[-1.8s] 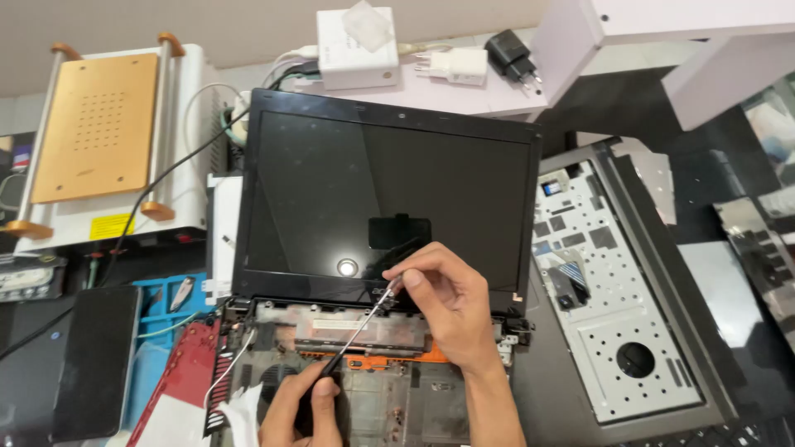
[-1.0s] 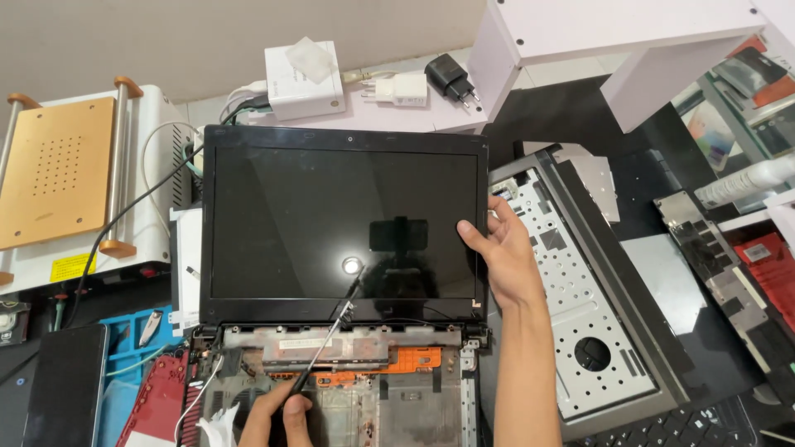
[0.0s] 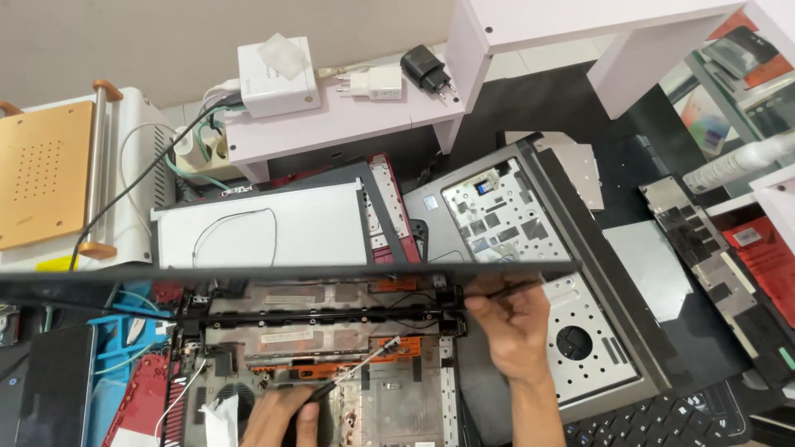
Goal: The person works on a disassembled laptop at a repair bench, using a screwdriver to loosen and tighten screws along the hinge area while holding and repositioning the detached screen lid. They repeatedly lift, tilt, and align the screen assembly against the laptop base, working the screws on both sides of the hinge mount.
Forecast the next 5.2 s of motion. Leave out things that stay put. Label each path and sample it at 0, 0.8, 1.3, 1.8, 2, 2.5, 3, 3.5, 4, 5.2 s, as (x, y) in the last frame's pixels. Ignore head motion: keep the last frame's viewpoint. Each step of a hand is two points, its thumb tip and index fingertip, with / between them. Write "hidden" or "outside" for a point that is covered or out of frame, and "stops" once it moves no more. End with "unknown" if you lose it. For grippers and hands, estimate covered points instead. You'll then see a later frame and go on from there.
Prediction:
black laptop screen lid: (292, 286) (285, 359) (288, 362) (290, 366) (293, 363) (290, 367) (298, 361) (304, 357) (309, 354) (327, 348)
black-handled screwdriver: (335, 382) (359, 393) (316, 425) (316, 426) (314, 429) hidden hidden hidden hidden hidden
crumpled white tissue: (221, 422) (221, 422) (221, 422) (221, 422) (221, 422) (221, 422) (231, 441) (228, 446) outside outside
left hand: (310, 398)/(308, 388) (330, 401)/(330, 387) (334, 402)/(329, 387) (333, 400)/(328, 383) (334, 397)/(325, 377) (343, 418)/(343, 396) (359, 419)/(384, 378) (378, 413)/(397, 376) (443, 405)/(435, 367) (454, 397)/(450, 349)
right hand: (473, 300)/(486, 279) (471, 344)/(449, 327) (471, 332)/(451, 325) (473, 332)/(453, 327) (476, 332)/(455, 325) (476, 344)/(452, 330) (491, 341)/(453, 322) (484, 337)/(453, 320) (482, 337)/(451, 318) (497, 328)/(456, 312)

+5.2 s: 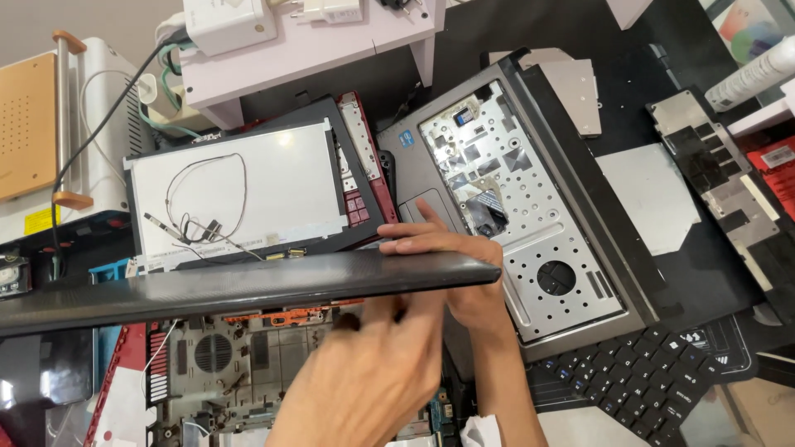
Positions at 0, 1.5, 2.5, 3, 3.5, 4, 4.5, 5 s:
black laptop screen lid: (251, 288) (252, 275) (260, 273) (260, 277) (270, 275) (251, 276) (210, 291) (189, 300)
left hand: (399, 335)/(396, 288) (414, 337)/(398, 307) (416, 318)/(389, 283) (399, 334)/(391, 304) (410, 336)/(396, 303) (398, 331)/(382, 297) (380, 335)/(380, 289) (295, 340)/(318, 319)
right hand: (438, 264)/(402, 250) (420, 253)/(397, 242) (417, 254)/(396, 241) (421, 256)/(392, 241) (404, 266)/(396, 237) (416, 256)/(396, 238) (412, 265)/(392, 248) (406, 263)/(396, 248)

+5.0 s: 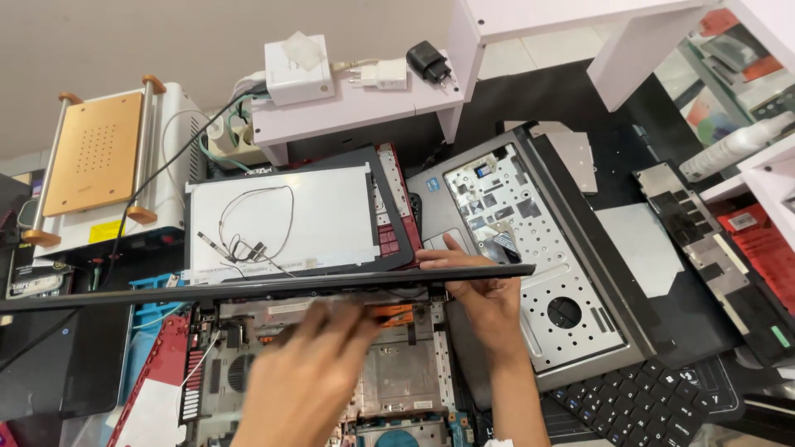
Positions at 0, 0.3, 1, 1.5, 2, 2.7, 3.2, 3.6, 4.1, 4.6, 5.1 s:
black laptop screen lid: (273, 288) (265, 292) (257, 294) (275, 253) (285, 230) stops
black-handled screwdriver: hidden (336, 365) (366, 380) (364, 383) (363, 384) (356, 375) (351, 367) (352, 372) (347, 372) (345, 372) (342, 377)
left hand: (340, 341)/(361, 324) (302, 384)/(298, 375) (335, 388)/(334, 386) (334, 391)/(332, 390) (333, 397)/(331, 396) (324, 390)/(324, 387) (325, 386)/(323, 381) (326, 390)/(330, 386) (321, 390)/(327, 391) (317, 394)/(319, 385) (312, 396)/(315, 388)
right hand: (442, 279)/(433, 266) (442, 285)/(433, 269) (441, 281)/(429, 275) (443, 256)/(438, 254) (439, 244)/(436, 226) (452, 308)/(461, 295) (391, 340)/(388, 325) (388, 345)/(393, 329) (391, 333)/(391, 327) (399, 327)/(395, 324) (402, 324)/(403, 318)

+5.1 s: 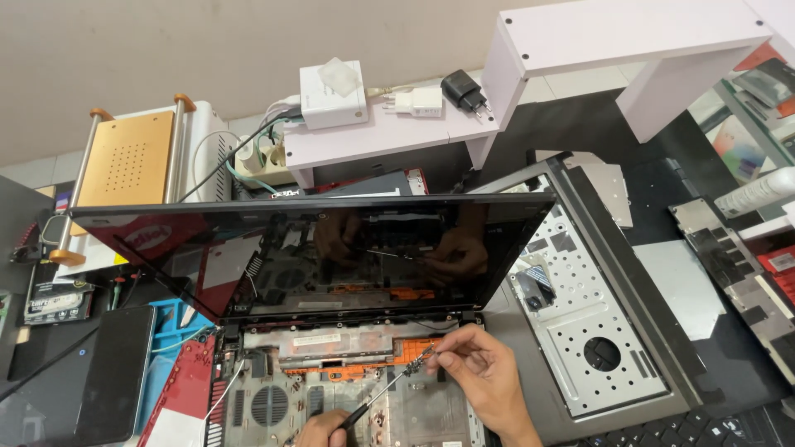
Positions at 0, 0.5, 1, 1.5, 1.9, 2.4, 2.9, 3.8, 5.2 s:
right hand: (442, 355)/(443, 349) (437, 371)/(441, 364) (427, 375)/(429, 349) (432, 372)/(435, 340) (428, 375)/(434, 335) (432, 370)/(436, 335) (432, 372)/(435, 336) (436, 362)/(440, 332) (438, 360)/(445, 329)

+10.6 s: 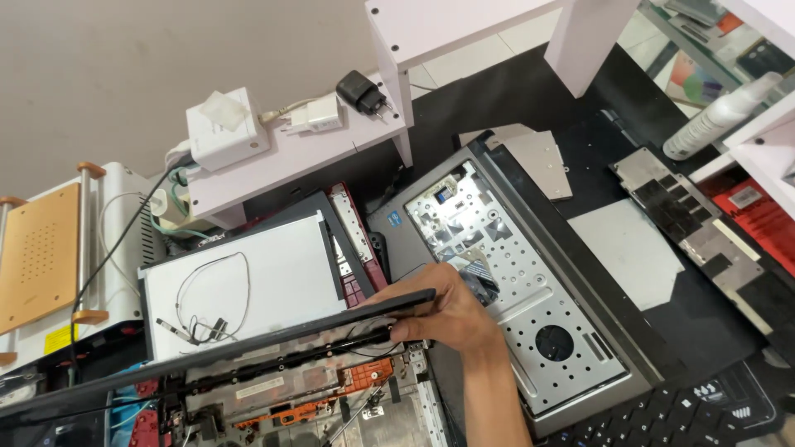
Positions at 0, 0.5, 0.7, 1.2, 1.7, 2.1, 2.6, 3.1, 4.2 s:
black laptop screen lid: (230, 360) (216, 354) (218, 354) (225, 345) (229, 341) (229, 343) (220, 343) stops
right hand: (397, 340)/(373, 305) (395, 335)/(425, 333) (393, 333)/(405, 330) (393, 325)/(383, 310) (392, 324)/(387, 313) (394, 325)/(386, 308) stops

